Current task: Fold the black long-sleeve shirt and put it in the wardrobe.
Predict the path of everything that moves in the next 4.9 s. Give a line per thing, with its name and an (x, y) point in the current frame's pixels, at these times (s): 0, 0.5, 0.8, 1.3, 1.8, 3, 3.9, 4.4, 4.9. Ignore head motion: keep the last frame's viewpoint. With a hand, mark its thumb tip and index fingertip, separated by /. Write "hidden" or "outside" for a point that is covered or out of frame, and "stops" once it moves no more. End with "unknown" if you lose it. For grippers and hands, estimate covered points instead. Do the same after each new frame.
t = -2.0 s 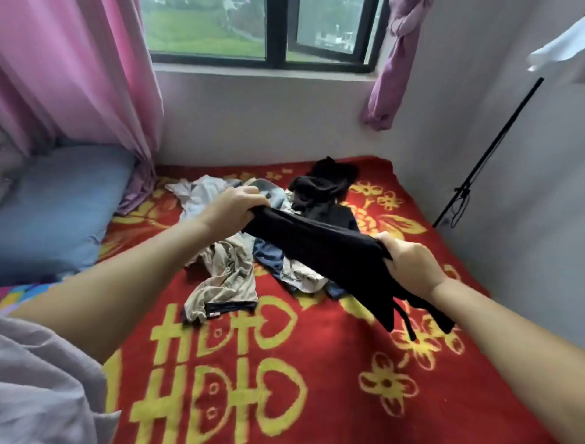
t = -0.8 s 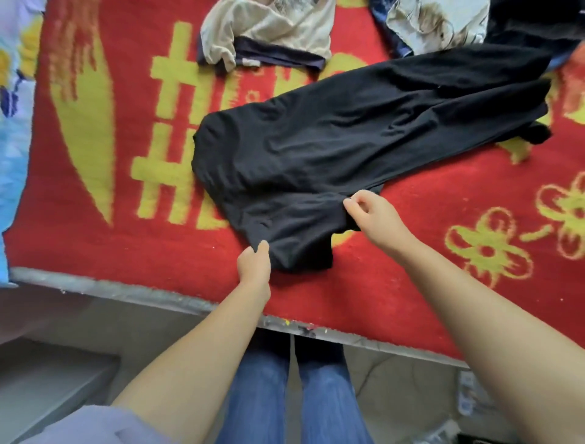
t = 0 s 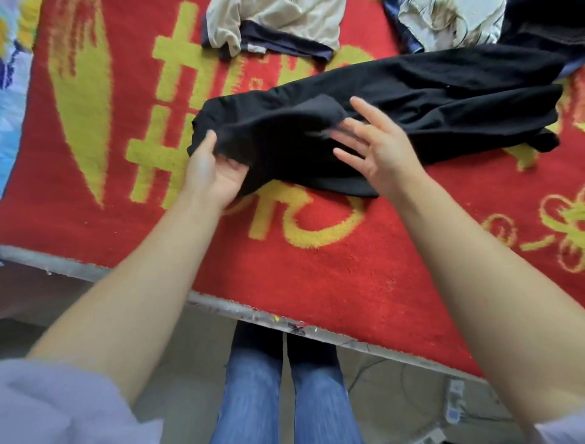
black short-sleeve shirt: (366, 114) (369, 112) (369, 99) (360, 119) (377, 123) (371, 135) (362, 146) (373, 141) (336, 149)
left hand: (216, 131)/(236, 127) (212, 40)/(231, 41) outside (244, 47)/(268, 42) (263, 183)/(290, 172) (280, 252)/(279, 258) (280, 294)/(275, 293) (218, 136)/(228, 127) (192, 145)/(211, 132)
right hand: (353, 129)/(350, 104) (357, 179)/(365, 174) (345, 203)/(350, 214) (336, 308)/(335, 317) (345, 146)/(312, 170) (358, 210)/(363, 201) (374, 267)/(382, 252) (251, 197)/(260, 169) (362, 166)/(345, 158)

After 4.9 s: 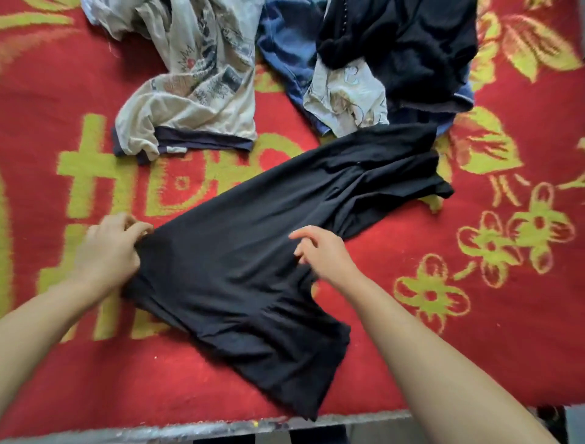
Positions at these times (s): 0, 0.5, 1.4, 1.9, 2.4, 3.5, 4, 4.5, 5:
black short-sleeve shirt: (279, 224) (285, 214) (290, 220) (304, 227) (307, 231) (312, 231) (308, 223) (295, 242) (343, 217)
left hand: (123, 258)/(144, 238) (350, 217)/(335, 199) (326, 251)/(325, 226) (331, 291)/(336, 261) (285, 201)/(273, 175) (259, 341)/(277, 341) (153, 265)/(124, 277) (137, 284)/(136, 272) (238, 233)/(248, 204)
right hand: (307, 245)/(289, 239) (442, 179)/(444, 162) (421, 186)/(427, 192) (451, 195)/(450, 196) (414, 150)/(425, 150) (312, 310)/(309, 312) (235, 324)/(220, 277) (236, 351)/(210, 305) (324, 294)/(325, 292)

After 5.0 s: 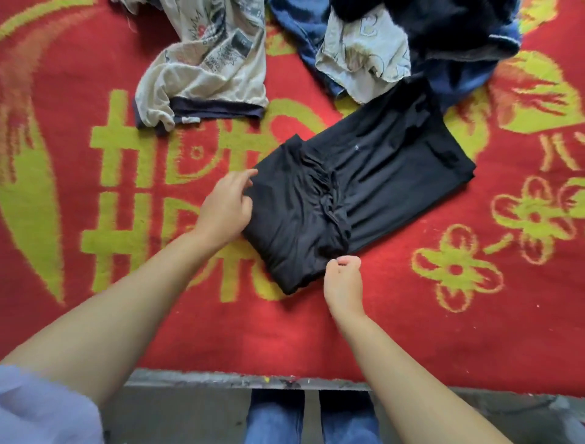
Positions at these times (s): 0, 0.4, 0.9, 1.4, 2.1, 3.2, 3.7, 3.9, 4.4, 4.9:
black short-sleeve shirt: (352, 183) (358, 175) (327, 195) (324, 205) (302, 228) (305, 224) (276, 265) (295, 252) (307, 231) (305, 208)
left hand: (244, 199)/(254, 170) (227, 222)/(275, 182) (209, 229)/(254, 211) (200, 226)/(231, 213) (193, 248)/(215, 261) (240, 270)/(278, 242) (214, 259)/(227, 276) (269, 197)/(283, 199) (262, 251)/(302, 235) (243, 189)/(299, 164)
right hand: (332, 263)/(334, 260) (299, 264)/(301, 233) (287, 288)/(310, 282) (297, 311)/(295, 320) (270, 327)/(249, 292) (275, 295)/(296, 249) (304, 327)/(275, 313) (362, 268)/(350, 250) (303, 279)/(312, 239) (343, 244)/(329, 184)

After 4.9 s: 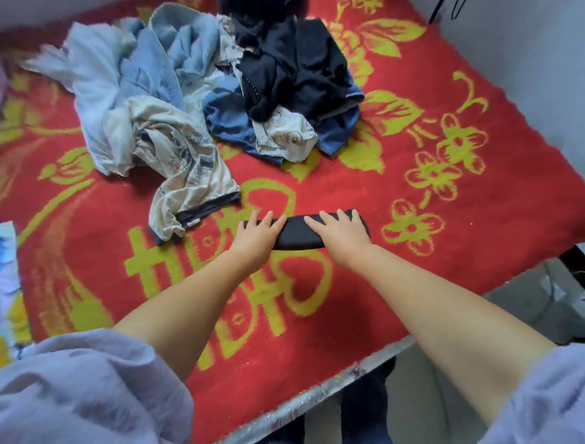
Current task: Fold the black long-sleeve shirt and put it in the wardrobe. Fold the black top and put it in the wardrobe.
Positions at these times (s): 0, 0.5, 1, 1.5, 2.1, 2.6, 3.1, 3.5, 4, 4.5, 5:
black short-sleeve shirt: (300, 232) (103, 284) hidden hidden hidden outside outside outside outside hidden hidden
left hand: (258, 240)/(283, 208) (35, 368)/(34, 275) unknown
right hand: (334, 240)/(306, 210) (175, 262)/(85, 249) unknown

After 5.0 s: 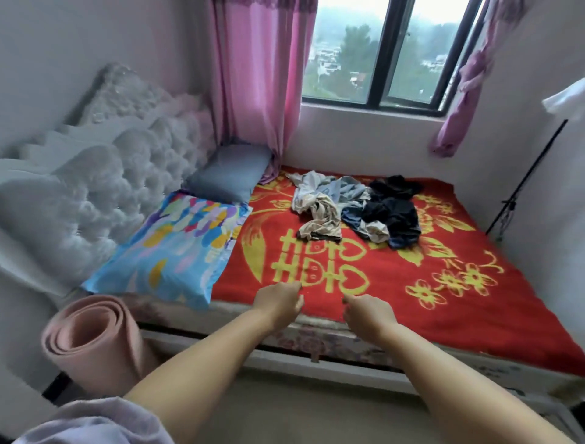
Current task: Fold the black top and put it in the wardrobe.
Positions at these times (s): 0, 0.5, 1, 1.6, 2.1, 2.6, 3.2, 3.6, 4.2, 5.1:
black long-sleeve sweater: (393, 215) (393, 215) (393, 215) (393, 215) (391, 211) (386, 209) (384, 190) (417, 153) (451, 159) (403, 163)
left hand: (303, 291)/(298, 286) (325, 233)/(321, 235) (367, 236)/(364, 238) (385, 237)/(384, 238) (395, 225)/(397, 221) (383, 225)/(381, 221) (373, 159)/(377, 159) (406, 133)/(402, 132) (418, 169)/(422, 170) (390, 135)/(392, 127)
right hand: (350, 303)/(347, 303) (365, 250)/(365, 253) (406, 260)/(404, 262) (393, 258)/(393, 255) (392, 265)/(391, 260) (393, 255)/(400, 245) (408, 166)/(413, 162) (435, 82)/(431, 77) (510, 58)/(507, 60) (426, 111)/(425, 118)

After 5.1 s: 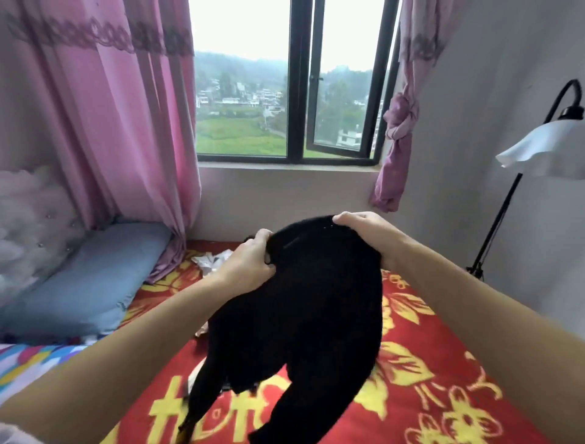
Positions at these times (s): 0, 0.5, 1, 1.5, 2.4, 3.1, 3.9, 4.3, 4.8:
black long-sleeve sweater: (311, 307) (360, 308) (351, 293) (370, 310) (342, 323) (361, 336) (440, 344) (302, 402) (291, 413)
left hand: (271, 264)/(276, 245) (291, 232)/(288, 234) (314, 189)/(311, 205) (290, 232)/(309, 223) (297, 213)/(281, 235) (361, 250)/(389, 201) (393, 280)/(395, 271) (229, 397)/(243, 392) outside
right hand: (327, 221)/(328, 235) (420, 211)/(402, 218) (409, 214)/(401, 234) (431, 189)/(419, 192) (387, 221)/(384, 237) (377, 250)/(358, 242) (459, 336)/(457, 323) outside/(282, 439) (355, 430)/(347, 431)

